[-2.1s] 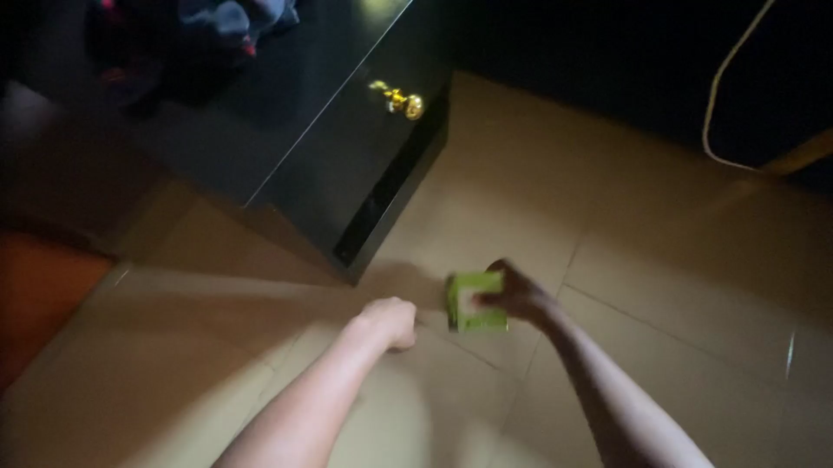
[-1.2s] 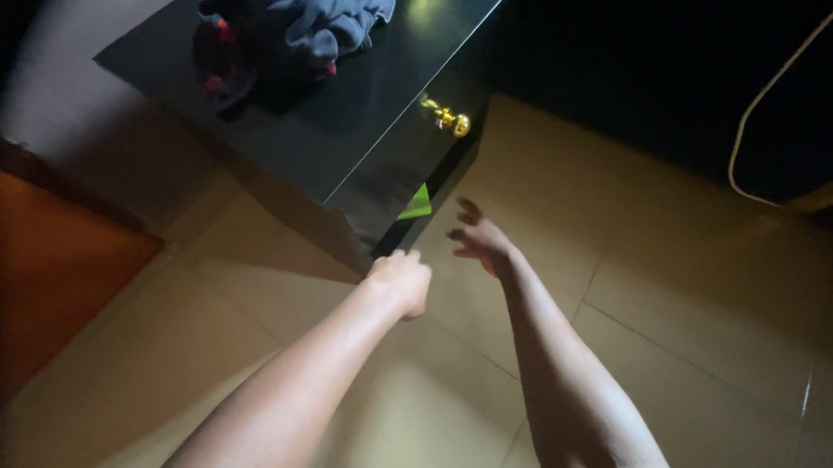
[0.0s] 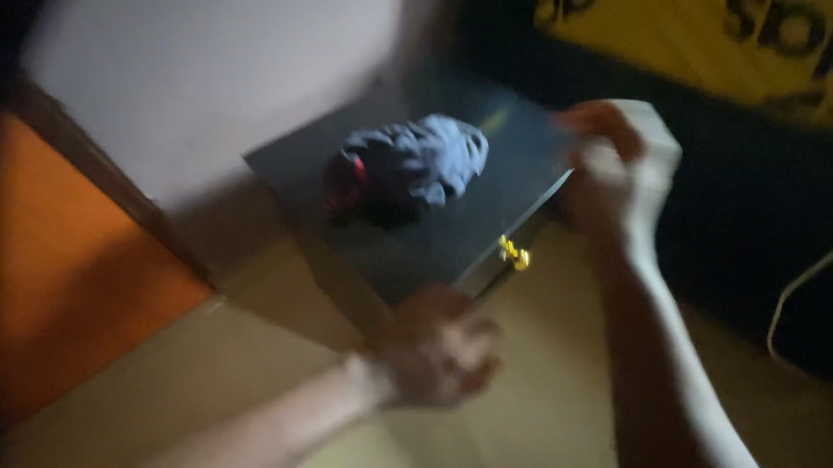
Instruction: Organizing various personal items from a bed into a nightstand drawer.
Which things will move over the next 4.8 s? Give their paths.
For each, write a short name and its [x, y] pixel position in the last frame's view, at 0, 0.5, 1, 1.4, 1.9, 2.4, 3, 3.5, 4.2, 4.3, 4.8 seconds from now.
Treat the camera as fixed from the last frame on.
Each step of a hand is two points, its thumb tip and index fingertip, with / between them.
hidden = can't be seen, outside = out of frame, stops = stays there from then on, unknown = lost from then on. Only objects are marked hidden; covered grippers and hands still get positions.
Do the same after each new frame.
dark blue-gray cloth with red marks: [406, 166] [389, 219] [516, 217] [528, 236] [696, 311] [463, 298] [530, 335] [564, 334] [513, 332] [482, 393] outside
black nightstand drawer with gold knob: [497, 250] [480, 252] [461, 254] [472, 260] [520, 348] stops
left hand: [497, 363]/[483, 352] [343, 161]/[327, 165] [348, 187]/[338, 168] [352, 191]/[344, 171] [365, 194]/[360, 170] [454, 249]/[450, 224] [418, 313]/[448, 235] [394, 323]/[450, 252] [385, 319]/[434, 258] [388, 306]/[418, 263] [381, 328]/[381, 309]
right hand: [580, 135]/[578, 120] [411, 223]/[409, 197] [485, 227]/[520, 198] [503, 252]/[530, 219] [688, 298]/[714, 287] [422, 313]/[438, 284] [545, 340]/[540, 319] [582, 357]/[581, 351] [548, 319]/[547, 312] [524, 401]/[509, 401] outside/[831, 275]

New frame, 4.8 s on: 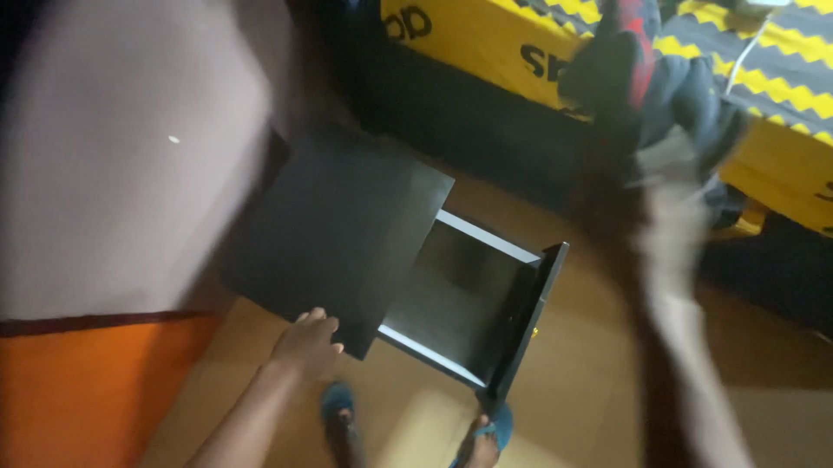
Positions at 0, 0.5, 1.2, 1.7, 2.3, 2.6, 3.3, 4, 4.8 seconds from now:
dark blue-gray cloth with red marks: [644, 91] [559, 352] hidden hidden hidden hidden outside outside outside
left hand: [346, 345]/[337, 325] [254, 207]/[252, 171] outside unknown
right hand: [658, 181]/[649, 199] [604, 366]/[582, 338] unknown

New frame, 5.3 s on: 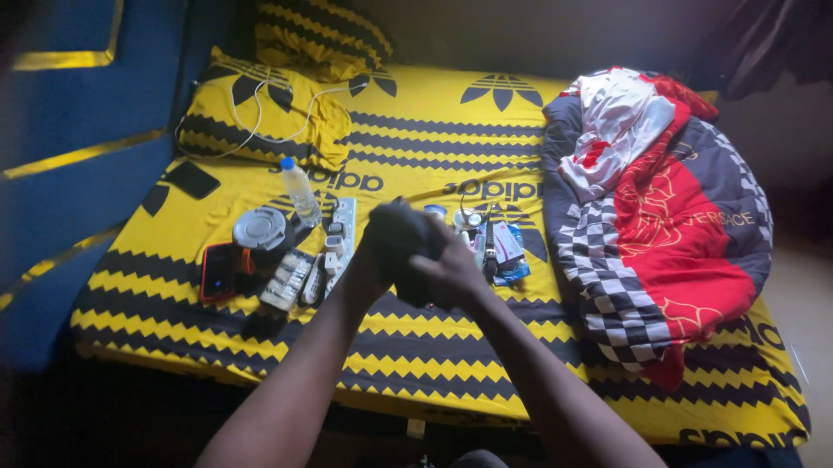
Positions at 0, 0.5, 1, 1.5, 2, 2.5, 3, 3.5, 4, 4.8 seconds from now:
dark blue-gray cloth with red marks: [405, 247] [423, 252] [443, 277] outside [215, 462] outside outside [222, 452] [258, 383] [507, 257]
brown leather wallet: [415, 224] [423, 208] [411, 315] outside outside outside outside outside outside outside
left hand: [392, 218]/[414, 208] [440, 254]/[434, 226] [398, 302]/[425, 294] outside outside outside outside outside outside [129, 450]/[99, 426]
right hand: [415, 260]/[418, 215] [431, 272]/[438, 222] [444, 276]/[430, 245] [322, 462]/[304, 445] outside/[185, 448] outside/[145, 453] outside/[199, 454] [208, 455]/[218, 441] [248, 392]/[253, 370] [507, 259]/[509, 226]

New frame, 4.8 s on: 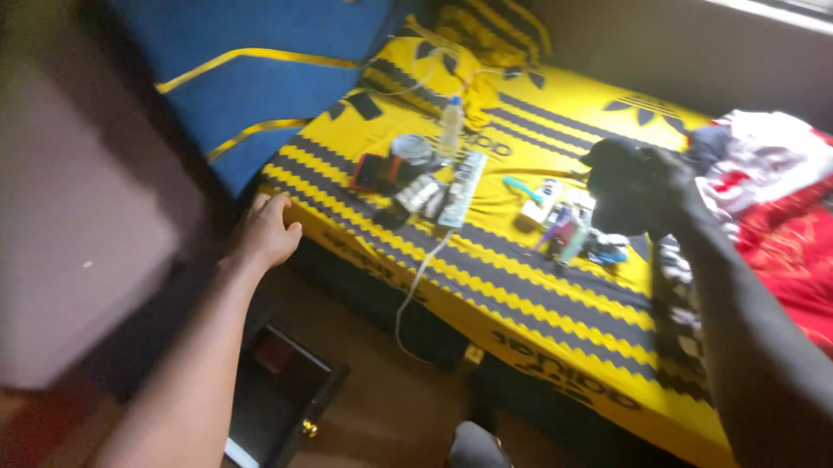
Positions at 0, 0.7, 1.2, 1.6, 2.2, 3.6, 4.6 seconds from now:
dark blue-gray cloth with red marks: [622, 187] [704, 233] [610, 211] [586, 219] [601, 201] [548, 176] [528, 206]
yellow Vaseline lotion bottle: [540, 204] [540, 204] [540, 204] [538, 197] [553, 208] [488, 238] [467, 193]
left hand: [294, 231]/[283, 208] [432, 203]/[425, 192] [524, 211]/[520, 206] [533, 221]/[514, 209] [558, 214]/[541, 210] [508, 246]/[493, 228] [456, 195]/[471, 193]
right hand: [622, 185]/[632, 161] [706, 228]/[718, 216] [614, 209]/[617, 202] [588, 212]/[589, 212] [609, 198]/[608, 182] [528, 176]/[525, 151] [525, 220]/[519, 185]

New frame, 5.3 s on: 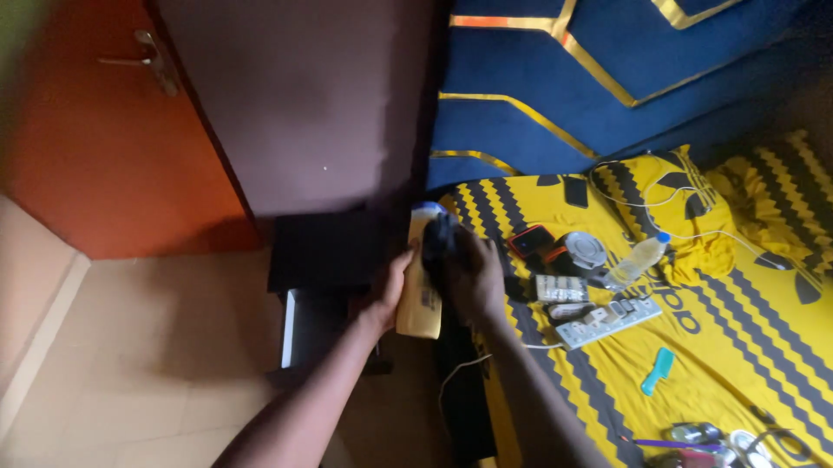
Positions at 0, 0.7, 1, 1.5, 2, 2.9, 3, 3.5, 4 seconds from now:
dark blue-gray cloth with red marks: [445, 260] [380, 256] [379, 277] [369, 306] [370, 308] [410, 302] [426, 295] [541, 327] outside
yellow Vaseline lotion bottle: [422, 273] [297, 270] [316, 324] [336, 314] [308, 312] stops
left hand: [411, 246]/[432, 252] [297, 244]/[298, 247] [328, 305]/[322, 310] [336, 324]/[347, 303] [320, 316]/[319, 316] [302, 320]/[308, 307] [303, 289]/[302, 285] [345, 221]/[350, 216] [486, 257]/[494, 249]
right hand: [438, 258]/[453, 225] [381, 243]/[381, 230] [381, 261]/[388, 254] [364, 294]/[368, 289] [362, 293]/[370, 286] [403, 291]/[414, 283] [417, 283]/[424, 273] [540, 313]/[552, 300] outside

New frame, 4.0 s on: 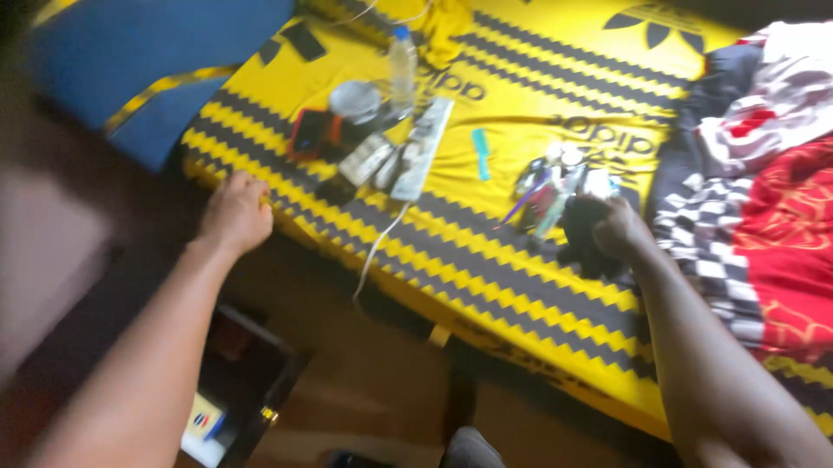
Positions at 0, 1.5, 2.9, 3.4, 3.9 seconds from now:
dark blue-gray cloth with red marks: [588, 237] [608, 245] [484, 290] [510, 331] [532, 345]
small white medicine box: [599, 185] [600, 199] [462, 251] [447, 335] [487, 245]
left hand: [267, 206]/[266, 191] [480, 215]/[473, 212] [466, 257]/[489, 257] [444, 329]/[450, 299] [484, 264]/[486, 260]
right hand: [607, 228]/[584, 197] [607, 217]/[616, 223] [469, 280]/[478, 248] [502, 305]/[501, 277] [516, 335]/[506, 308]

